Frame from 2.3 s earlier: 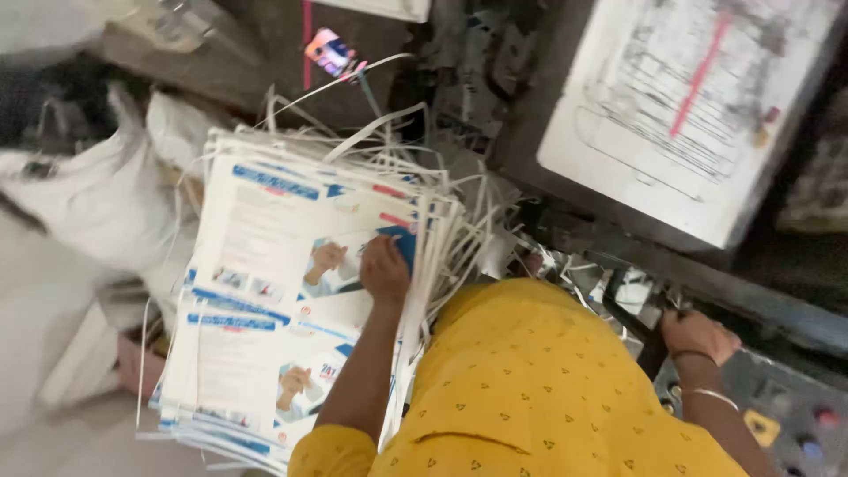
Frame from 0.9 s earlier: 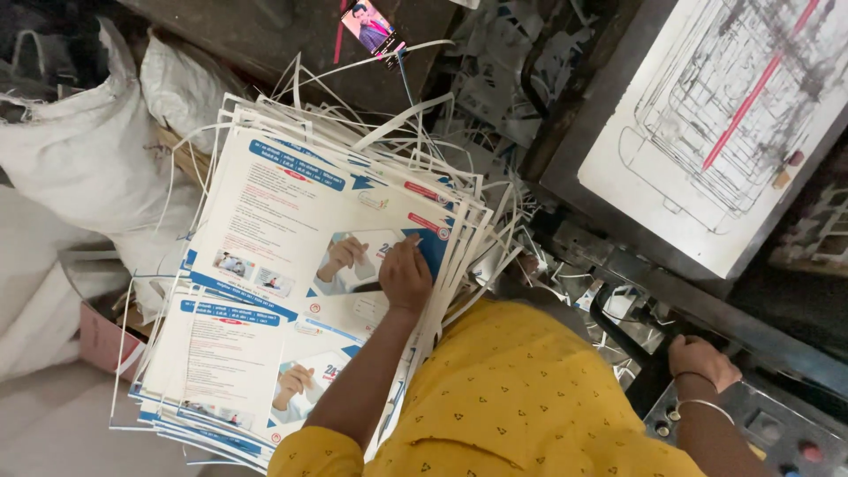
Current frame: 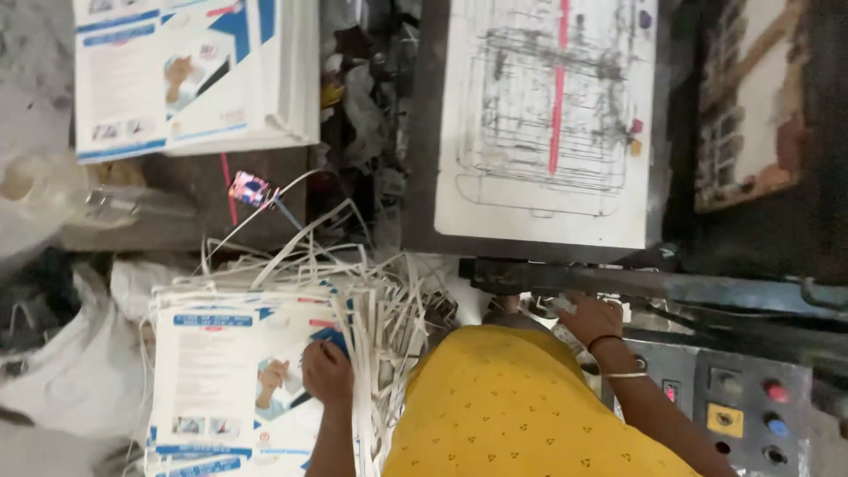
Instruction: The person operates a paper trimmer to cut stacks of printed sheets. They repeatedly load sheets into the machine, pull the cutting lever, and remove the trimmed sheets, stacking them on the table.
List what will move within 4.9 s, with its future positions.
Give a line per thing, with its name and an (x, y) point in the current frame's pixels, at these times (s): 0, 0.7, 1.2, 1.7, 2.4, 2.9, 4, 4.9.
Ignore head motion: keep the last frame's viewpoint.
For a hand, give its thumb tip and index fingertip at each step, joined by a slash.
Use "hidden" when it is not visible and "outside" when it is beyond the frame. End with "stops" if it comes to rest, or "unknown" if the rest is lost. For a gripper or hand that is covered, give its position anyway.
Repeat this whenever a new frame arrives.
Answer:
small white paper scrap: hidden (325, 336) (327, 344) (326, 356) (290, 381) hidden (491, 337) (409, 411)
left hand: (328, 342)/(325, 343) (327, 338)/(321, 338) (327, 348)/(323, 350) (324, 355)/(322, 354) (300, 370)/(300, 367) (402, 350)/(398, 347) (503, 341)/(491, 334) (402, 423)/(393, 409)
right hand: (557, 310)/(571, 292) (585, 303)/(597, 293) (594, 334)/(607, 325) outside outside (490, 375)/(485, 359) (510, 335)/(501, 339) (420, 429)/(420, 418)

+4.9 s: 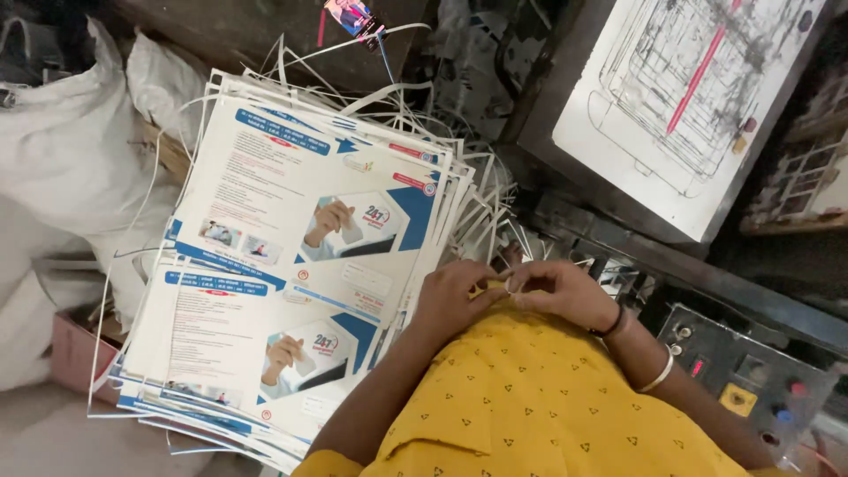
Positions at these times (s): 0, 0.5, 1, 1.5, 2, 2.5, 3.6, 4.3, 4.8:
small white paper scrap: (510, 284) (524, 312) (525, 323) hidden hidden hidden hidden hidden hidden
left hand: (504, 291)/(493, 276) (510, 321)/(505, 308) (513, 336)/(516, 326) (525, 312)/(526, 299) (537, 263)/(530, 248) (610, 117)/(622, 92) (608, 236)/(619, 198) (630, 286)/(609, 239) (718, 346)/(725, 286)
right hand: (516, 304)/(513, 296) (540, 319)/(537, 309) (540, 328)/(540, 319) (543, 319)/(539, 297) (620, 297)/(618, 292) (673, 312)/(687, 297) (685, 351)/(693, 305) (697, 240)/(747, 207) (755, 249)/outside

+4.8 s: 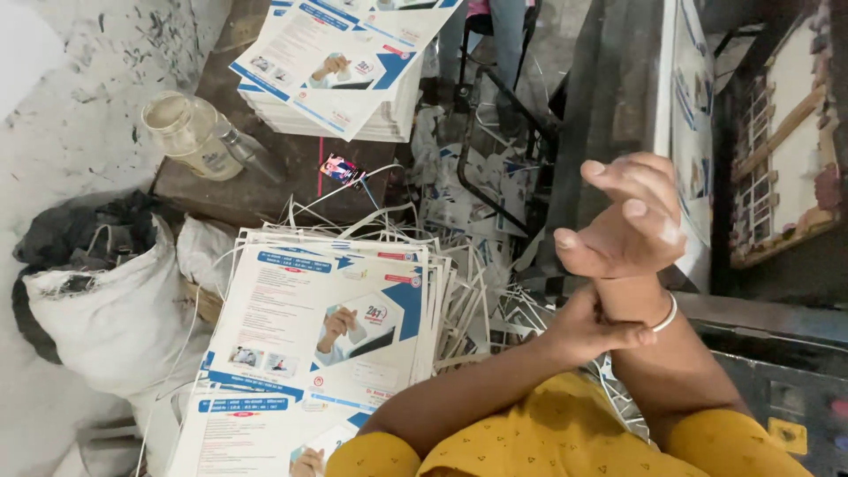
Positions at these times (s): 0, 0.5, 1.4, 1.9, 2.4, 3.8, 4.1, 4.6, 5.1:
bunch of blue and white printed sheets: (689, 119) (788, 112) outside (651, 121) (468, 257) (341, 367) (339, 363) stops
left hand: (647, 337)/(646, 290) (628, 362)/(623, 318) (801, 175)/(742, 157) (531, 182)/(524, 174) (337, 278)/(336, 268) outside outside outside outside
right hand: (556, 232)/(629, 197) (602, 261)/(610, 248) (678, 315)/(676, 309) (672, 294)/(651, 299) (548, 268)/(529, 276) (431, 310)/(424, 304) (430, 309)/(422, 303) (428, 218)/(419, 225) (308, 215)/(311, 216)

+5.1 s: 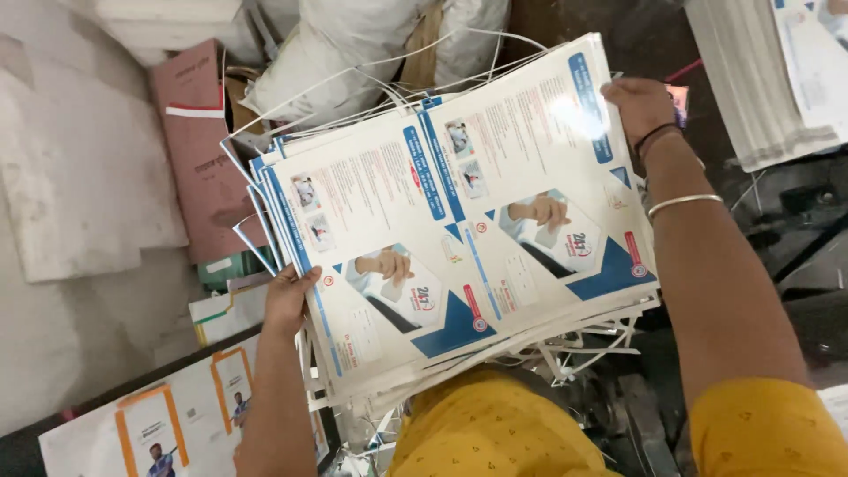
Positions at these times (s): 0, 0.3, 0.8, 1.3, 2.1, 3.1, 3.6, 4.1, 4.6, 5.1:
bunch of blue and white printed sheets: (457, 223) (463, 221) (461, 225) (462, 230) (461, 226) (485, 221) stops
left hand: (317, 273)/(316, 265) (320, 268)/(319, 258) (319, 266)/(318, 257) (298, 185)/(230, 163) (319, 174)/(293, 140) (518, 258)/(485, 205) (510, 268)/(496, 223) unknown
right hand: (604, 89)/(599, 91) (631, 63)/(618, 72) (623, 207)/(634, 191) (627, 316)/(627, 239) (616, 298)/(630, 260) (591, 433)/(620, 425) outside outside outside outside

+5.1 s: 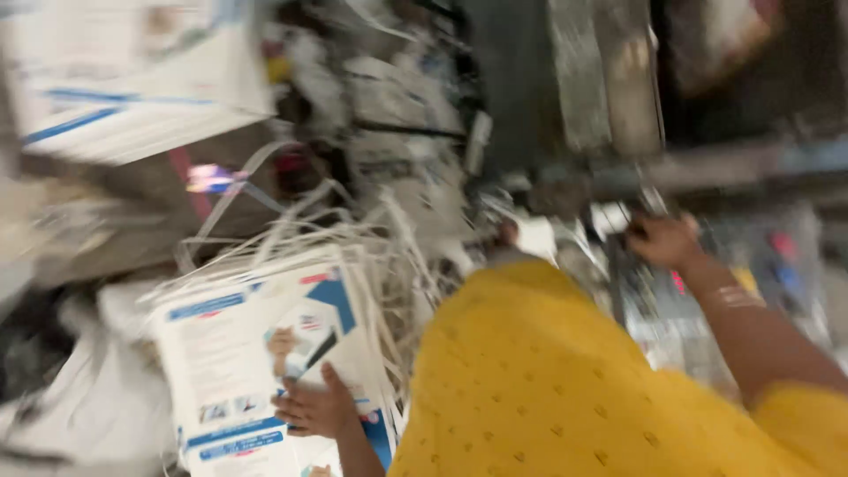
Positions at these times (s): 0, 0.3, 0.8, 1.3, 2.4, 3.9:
bunch of blue and white printed sheets: hidden hidden hidden (381, 54) hidden outside
left hand: (332, 362)/(288, 375) (325, 363)/(283, 380) (321, 367)/(278, 384) (320, 375)/(276, 392) (327, 368)/(282, 384) (709, 19)/(653, 4)
right hand: (629, 245)/(629, 232) (627, 230)/(627, 227) (607, 226)/(620, 225) (579, 252)/(600, 229) (597, 292)/(614, 249) (606, 231)/(607, 222)

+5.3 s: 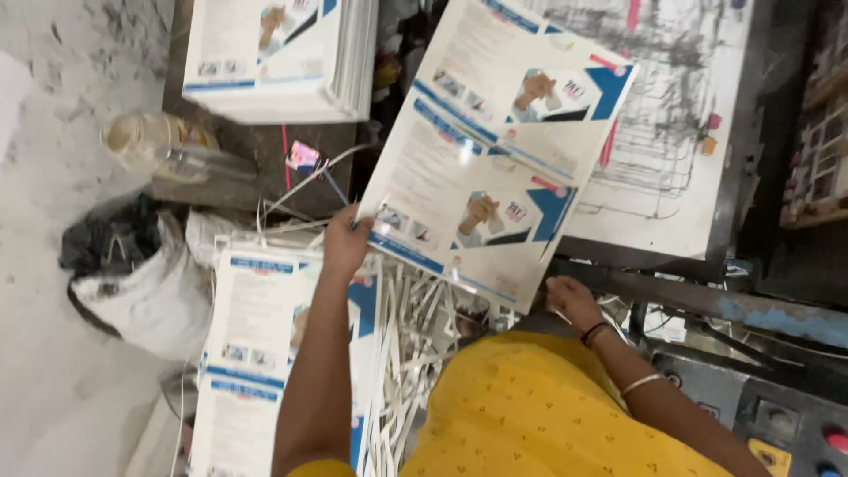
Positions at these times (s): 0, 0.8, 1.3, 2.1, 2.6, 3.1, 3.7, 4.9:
bunch of blue and white printed sheets: (497, 146) (487, 148) (506, 145) (503, 148) (554, 109) (422, 133) stops
single printed folder cover: hidden hidden hidden hidden (354, 201) (408, 198) (649, 143) (268, 305)
white paper trim strips: hidden hidden hidden hidden (448, 272) (458, 275) (418, 253) (310, 169)
left hand: (370, 214)/(372, 203) (402, 243)/(403, 243) (433, 245)/(431, 238) (443, 245)/(440, 235) (385, 260)/(378, 256) (393, 256)/(387, 248) (429, 239)/(410, 238) (274, 393)/(257, 382)
right hand: (551, 277)/(546, 278) (558, 275)/(553, 270) (554, 263)/(547, 257) (551, 264)/(542, 260) (540, 250)/(539, 249) (585, 191)/(566, 194) (750, 216)/(730, 169) (439, 309)/(420, 274)

